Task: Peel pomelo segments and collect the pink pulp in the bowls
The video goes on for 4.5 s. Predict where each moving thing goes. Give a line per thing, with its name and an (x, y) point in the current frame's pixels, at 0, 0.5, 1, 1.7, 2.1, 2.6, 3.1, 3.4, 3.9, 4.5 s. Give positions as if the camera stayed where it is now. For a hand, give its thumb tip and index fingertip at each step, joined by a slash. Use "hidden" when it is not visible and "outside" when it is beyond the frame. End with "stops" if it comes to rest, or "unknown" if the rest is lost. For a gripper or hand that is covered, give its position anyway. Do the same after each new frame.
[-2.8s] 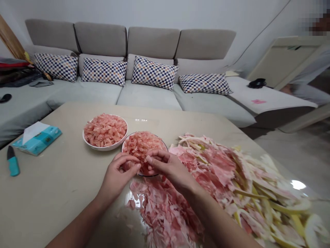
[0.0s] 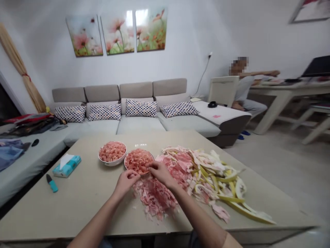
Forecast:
small pink pomelo segment: (134, 175) (139, 187) (153, 190) (152, 198) (151, 187) (149, 177) (149, 179) (148, 182) stops
left hand: (143, 176)/(141, 179) (145, 175)/(147, 180) (153, 176)/(158, 185) (150, 191)/(149, 185) (150, 187)/(148, 179) (147, 178)/(146, 175) (149, 181)/(148, 178) (150, 184)/(148, 181) stops
right hand: (149, 169)/(145, 169) (160, 194)/(157, 192) (162, 184)/(158, 183) (158, 194)/(155, 189) (156, 186)/(151, 190) (152, 175)/(151, 182) (151, 184)/(150, 177) (150, 182)/(150, 182) (150, 179)/(149, 179) (147, 182)/(146, 182)

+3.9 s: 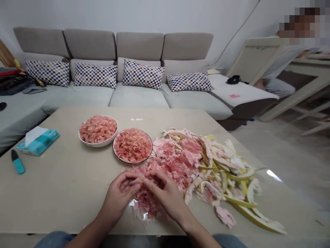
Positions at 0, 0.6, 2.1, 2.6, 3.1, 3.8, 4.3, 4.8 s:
small pink pomelo segment: (140, 179) (141, 181) (139, 179) (137, 183) (130, 182) (124, 180) (122, 175) (125, 177)
left hand: (142, 185)/(139, 178) (143, 185)/(141, 178) (136, 179)/(139, 178) (140, 183)/(138, 189) (135, 179)/(133, 184) (128, 173)/(128, 178) (124, 170)/(125, 175) (128, 173)/(127, 177)
right hand: (143, 179)/(142, 176) (139, 183)/(137, 179) (144, 173)/(141, 174) (140, 177)/(139, 181) (140, 178)/(139, 183) (142, 174)/(141, 176) (131, 157)/(121, 152) (132, 150)/(122, 146)

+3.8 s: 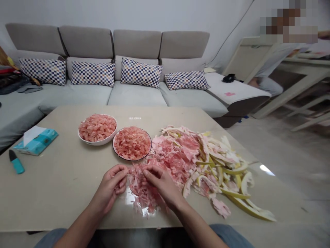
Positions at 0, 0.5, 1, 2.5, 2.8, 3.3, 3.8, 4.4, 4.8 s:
small pink pomelo segment: (125, 176) (123, 172) (126, 173) (131, 180) (124, 179) (128, 180) (135, 179) (137, 181) (135, 178)
left hand: (129, 169)/(129, 174) (125, 167)/(126, 172) (128, 170)/(128, 174) (136, 180)/(137, 183) (127, 167)/(134, 169) (129, 170)/(137, 167) (140, 182)/(134, 172) (143, 186)/(136, 175) (140, 180)/(135, 173)
right hand: (142, 170)/(142, 172) (131, 155)/(121, 150) (132, 148)/(122, 144) (135, 150)/(130, 150) (138, 161)/(133, 160) (134, 182)/(131, 183) (142, 179)/(139, 179) (143, 179)/(140, 180) (145, 160)/(142, 160)

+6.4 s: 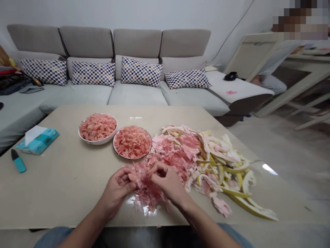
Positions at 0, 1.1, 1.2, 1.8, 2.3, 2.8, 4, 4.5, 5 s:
small pink pomelo segment: (133, 178) (130, 172) (133, 173) (138, 180) (141, 186) (140, 181) (130, 180) (135, 170) (134, 178)
left hand: (137, 182)/(134, 174) (129, 167)/(138, 168) (132, 170)/(138, 168) (140, 183)/(137, 179) (141, 191)/(138, 180) (136, 180)/(139, 180) (128, 174)/(130, 174) (126, 167)/(130, 175) (137, 178)/(135, 176)
right hand: (150, 176)/(152, 178) (147, 173)/(140, 171) (145, 173)/(140, 171) (146, 179)/(140, 179) (148, 187)/(145, 190) (146, 180)/(144, 185) (141, 186)/(136, 186) (148, 169)/(146, 173) (143, 178)/(138, 180)

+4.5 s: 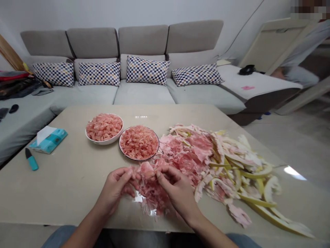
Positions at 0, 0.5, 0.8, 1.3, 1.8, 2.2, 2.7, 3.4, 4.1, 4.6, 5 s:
small pink pomelo segment: (142, 172) (141, 181) (140, 182) (145, 184) (145, 184) (142, 182) (145, 186) (143, 179) (144, 177) (144, 178) (142, 180)
left hand: (133, 169)/(136, 177) (145, 181)/(142, 179) (146, 183)/(145, 179) (148, 187)/(148, 180) (150, 187)/(149, 186) (145, 186)/(143, 177) (149, 191)/(144, 184) (146, 184)/(145, 173) (146, 184)/(143, 171) (147, 183)/(145, 171) (148, 183)/(146, 177)
right hand: (156, 172)/(154, 176) (151, 181)/(145, 183) (151, 184)/(145, 185) (153, 185)/(149, 188) (152, 183)/(150, 189) (150, 184)/(147, 188) (154, 190)/(150, 193) (150, 182)/(147, 186) (156, 171)/(156, 177) (148, 177)/(145, 177) (148, 179)/(146, 183)

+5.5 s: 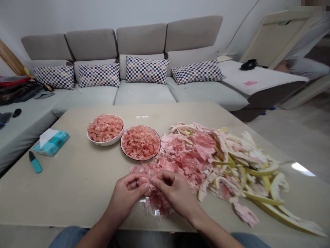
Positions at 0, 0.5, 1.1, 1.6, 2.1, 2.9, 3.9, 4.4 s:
left hand: (151, 185)/(149, 179) (138, 175)/(139, 172) (141, 175)/(142, 171) (143, 176)/(148, 176) (138, 172)/(140, 183) (151, 185)/(145, 178) (146, 185)/(144, 185) (149, 183)/(149, 177)
right hand: (149, 178)/(150, 185) (171, 162)/(166, 162) (157, 177)/(155, 180) (145, 187)/(141, 175) (143, 185)/(144, 184) (148, 185)/(148, 186) (152, 187)/(151, 190) (155, 181)/(151, 183)

